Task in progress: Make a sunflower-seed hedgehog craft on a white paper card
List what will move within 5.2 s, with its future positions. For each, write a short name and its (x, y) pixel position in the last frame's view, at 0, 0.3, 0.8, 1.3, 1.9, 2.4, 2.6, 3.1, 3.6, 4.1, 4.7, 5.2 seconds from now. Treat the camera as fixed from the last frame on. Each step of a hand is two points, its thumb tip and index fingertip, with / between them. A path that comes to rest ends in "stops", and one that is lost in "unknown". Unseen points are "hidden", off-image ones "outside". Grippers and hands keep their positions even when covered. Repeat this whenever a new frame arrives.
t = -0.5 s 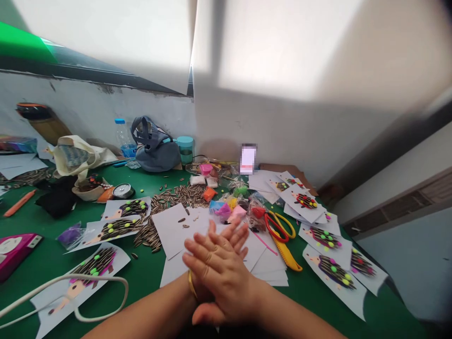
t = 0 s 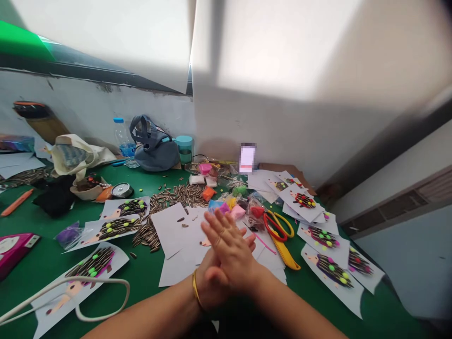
magenta clay piece: hidden hidden hidden (219, 242) (220, 236) (225, 235) (223, 238) stops
right hand: (206, 288)/(204, 228) (193, 310)/(187, 245) (198, 273)/(197, 224) (219, 247)/(218, 236) (222, 246)/(222, 224) (225, 239)/(223, 236) (223, 243)/(222, 241) (223, 242)/(219, 239) (221, 245)/(219, 233) (221, 245)/(219, 236) (224, 242)/(218, 242) (221, 245)/(219, 244)

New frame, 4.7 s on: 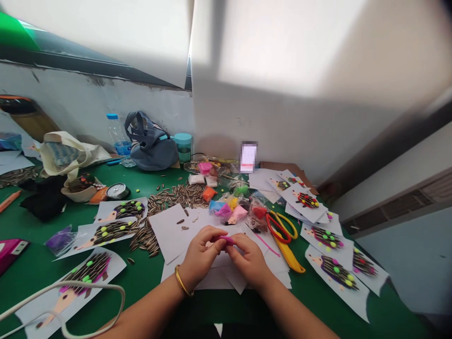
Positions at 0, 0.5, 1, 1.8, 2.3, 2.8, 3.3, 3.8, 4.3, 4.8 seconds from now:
left hand: (226, 240)/(229, 233) (224, 238)/(229, 236) (224, 237)/(228, 232) (228, 244)/(231, 234) (231, 248)/(233, 238) (229, 244)/(232, 236) (228, 242)/(228, 242) (228, 243)/(233, 238) stops
right hand: (228, 247)/(221, 246) (224, 249)/(222, 248) (229, 247)/(227, 252) (228, 247)/(227, 252) (228, 249)/(230, 255) (227, 249)/(226, 254) (226, 250)/(224, 254) (230, 248)/(229, 256) (233, 244)/(231, 251) (230, 243)/(228, 249)

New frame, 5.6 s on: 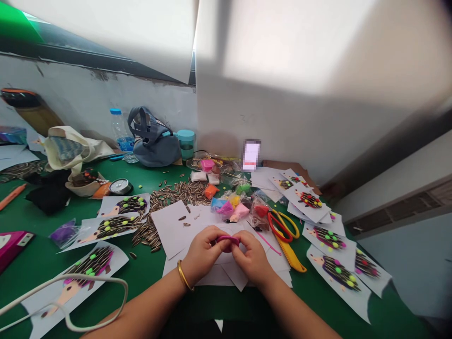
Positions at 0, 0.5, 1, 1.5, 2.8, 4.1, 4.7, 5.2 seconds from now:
left hand: (231, 241)/(232, 240) (228, 238)/(230, 240) (229, 240)/(229, 241) (227, 238)/(230, 238) (225, 233)/(230, 237) (226, 236)/(229, 237) (225, 235)/(227, 229) (227, 237)/(229, 230)

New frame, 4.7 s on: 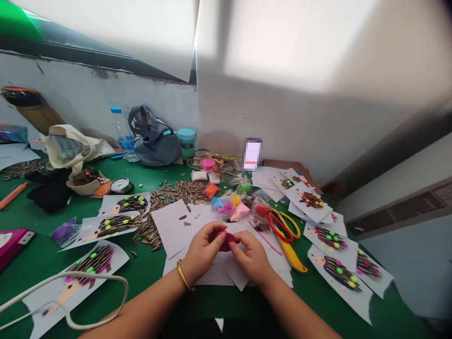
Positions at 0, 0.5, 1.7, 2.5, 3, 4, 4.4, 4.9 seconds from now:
left hand: (226, 235)/(227, 229) (227, 236)/(230, 230) (227, 236)/(227, 237) (227, 236)/(226, 240) (226, 234)/(226, 236) (227, 235)/(228, 236) (226, 235)/(226, 235) (230, 238)/(228, 240)

